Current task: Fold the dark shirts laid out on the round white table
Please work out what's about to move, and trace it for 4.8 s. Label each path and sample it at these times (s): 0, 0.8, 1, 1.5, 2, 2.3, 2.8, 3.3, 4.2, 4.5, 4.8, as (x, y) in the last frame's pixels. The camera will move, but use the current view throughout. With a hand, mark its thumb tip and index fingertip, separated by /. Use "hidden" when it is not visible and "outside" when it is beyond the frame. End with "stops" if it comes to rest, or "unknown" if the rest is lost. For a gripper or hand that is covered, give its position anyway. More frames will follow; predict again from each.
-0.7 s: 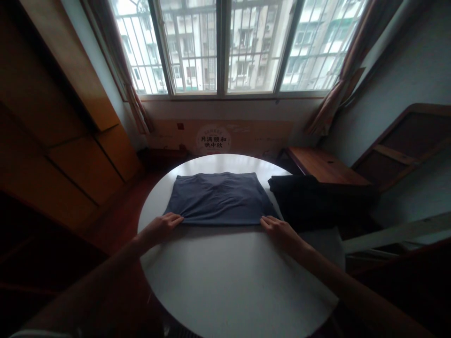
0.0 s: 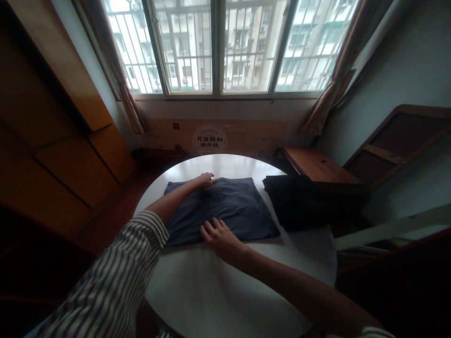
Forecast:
dark blue-gray shirt: (217, 208) (218, 205) (218, 204) (221, 197) (223, 220) (224, 218) (224, 220) (223, 224) (226, 221) (230, 223) (230, 222)
left hand: (216, 181)/(215, 178) (210, 181)/(213, 181) (210, 179)/(214, 179) (199, 137)/(201, 140) (207, 175)/(209, 175) (195, 190)/(193, 191) (188, 191)/(182, 199) (228, 197)/(231, 189) (218, 272)/(231, 248) (204, 272)/(219, 252) (204, 259)/(218, 255)
right hand: (210, 238)/(202, 228) (214, 226)/(211, 220) (215, 223)/(209, 216) (247, 196)/(236, 193) (267, 236)/(253, 222) (242, 253)/(225, 246) (247, 254)/(235, 254) (234, 223)/(230, 207) (230, 198)/(234, 195) (242, 204)/(245, 198) (262, 262)/(249, 245)

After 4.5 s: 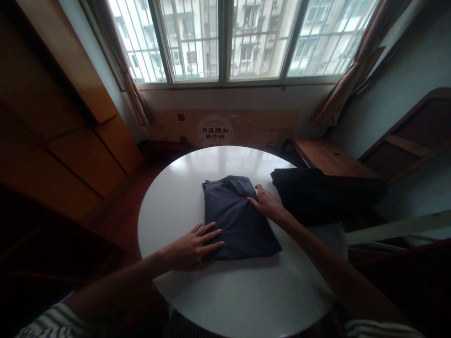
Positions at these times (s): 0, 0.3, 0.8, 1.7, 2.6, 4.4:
dark blue-gray shirt: (235, 217) (235, 216) (235, 217) (234, 203) (232, 205) (304, 198)
left hand: (209, 263)/(224, 245) (209, 251)/(223, 248) (207, 229)/(206, 235) (219, 199)/(210, 190) (216, 229)/(223, 205) (319, 203)/(317, 192)
right hand: (248, 198)/(251, 192) (267, 256)/(255, 239) (272, 238)/(269, 219) (252, 189)/(251, 187) (238, 205)/(237, 190) unknown

